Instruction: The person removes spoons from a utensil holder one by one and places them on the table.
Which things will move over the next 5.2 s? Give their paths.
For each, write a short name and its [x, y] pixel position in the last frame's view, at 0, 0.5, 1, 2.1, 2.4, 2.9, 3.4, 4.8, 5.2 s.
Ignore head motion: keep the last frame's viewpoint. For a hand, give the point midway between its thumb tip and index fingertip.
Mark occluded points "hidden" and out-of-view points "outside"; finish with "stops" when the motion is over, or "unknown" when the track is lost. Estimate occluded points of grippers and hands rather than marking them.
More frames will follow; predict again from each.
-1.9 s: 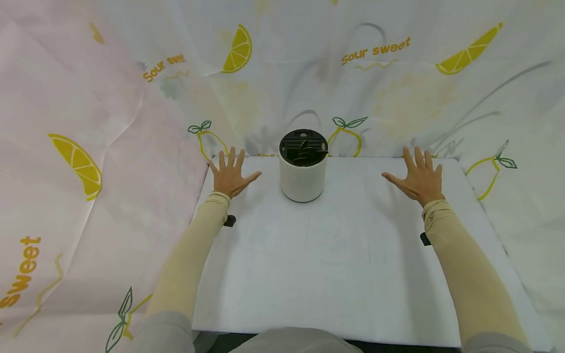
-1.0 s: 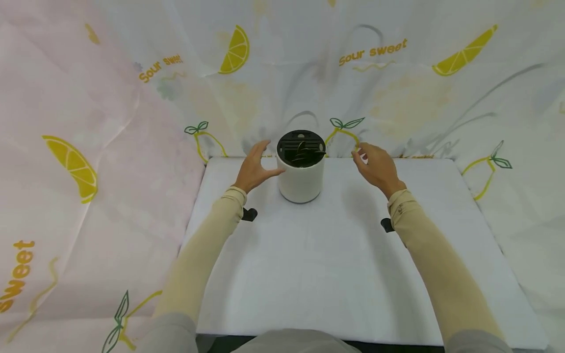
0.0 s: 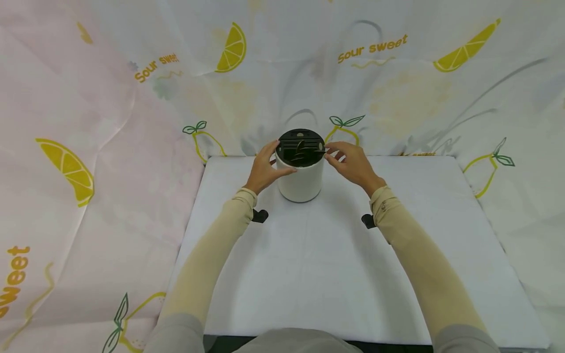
purple metal spoon: hidden [319, 151] [318, 149] [344, 128] [360, 123] [361, 131] [367, 173] [353, 196] [350, 202]
right hand: [321, 152] [318, 153] [317, 152] [357, 107] [359, 112] [355, 123] [377, 132] [355, 175] [351, 182]

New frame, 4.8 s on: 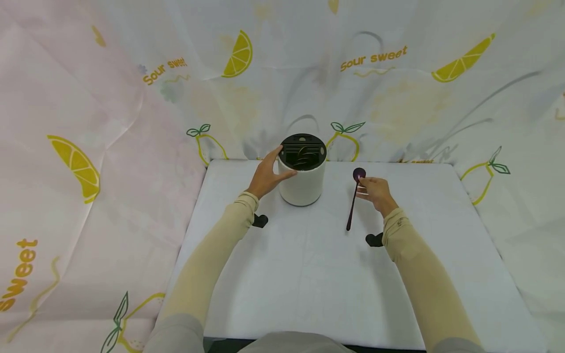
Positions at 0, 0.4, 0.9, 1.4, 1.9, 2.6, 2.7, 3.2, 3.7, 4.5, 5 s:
purple metal spoon: [354, 199] [350, 205] [347, 211] [345, 216] stops
right hand: [356, 179] [351, 186] [347, 194] [345, 199] [345, 201] [351, 194] [351, 189] [337, 163] [323, 153] [308, 158] [307, 155]

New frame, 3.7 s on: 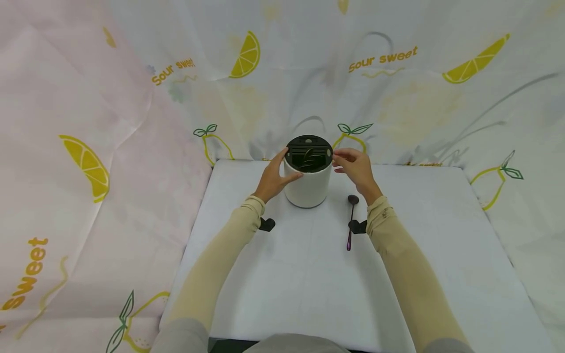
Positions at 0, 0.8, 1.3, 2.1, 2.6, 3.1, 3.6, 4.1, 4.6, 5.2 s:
silver spoon with black handle: hidden hidden hidden [320, 158] [322, 147] [336, 139] [350, 133] [359, 150] [367, 174] [376, 195]
right hand: [329, 155] [315, 159] [314, 156] [316, 153] [323, 142] [343, 122] [368, 111] [372, 125] [371, 149] [369, 166]

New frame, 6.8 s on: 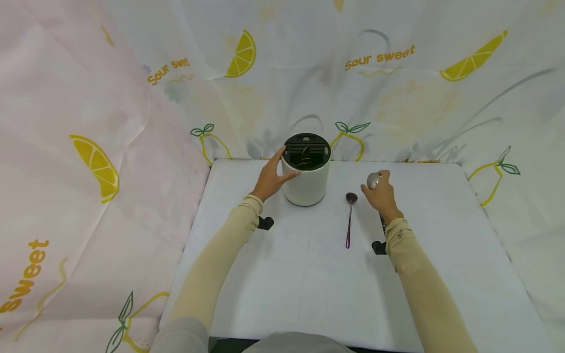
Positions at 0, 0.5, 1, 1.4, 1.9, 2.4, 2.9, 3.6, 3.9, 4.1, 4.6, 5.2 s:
silver spoon with black handle: [380, 207] [375, 218] [375, 220] [374, 220] [372, 220] [370, 222] stops
right hand: [367, 179] [369, 190] [371, 194] [369, 197] [363, 203] [364, 205] [364, 206] [366, 197] [359, 180] [351, 169] [323, 156] [310, 150]

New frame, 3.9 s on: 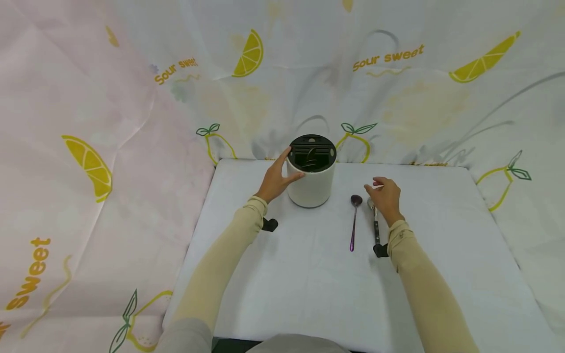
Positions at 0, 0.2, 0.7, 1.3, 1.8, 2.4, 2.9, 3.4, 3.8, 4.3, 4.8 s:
gold spoon: hidden hidden hidden hidden [312, 151] [312, 152] [315, 151] [330, 138] [337, 132] [359, 134] [369, 155]
right hand: [365, 182] [357, 171] [329, 158] [316, 152] [310, 152] [308, 153] [312, 147] [333, 124] [345, 113] [365, 107] [371, 126]

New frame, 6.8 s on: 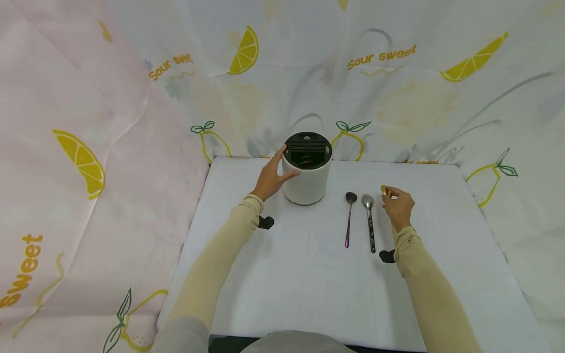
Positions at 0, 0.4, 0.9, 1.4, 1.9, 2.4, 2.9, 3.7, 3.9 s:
gold spoon: [389, 216] [389, 222] [389, 224] [388, 227] [388, 229] [388, 228] [388, 233] [388, 233] hidden
right hand: [381, 191] [382, 198] [382, 200] [383, 203] [382, 206] [382, 205] [382, 194] [356, 155] [340, 150]

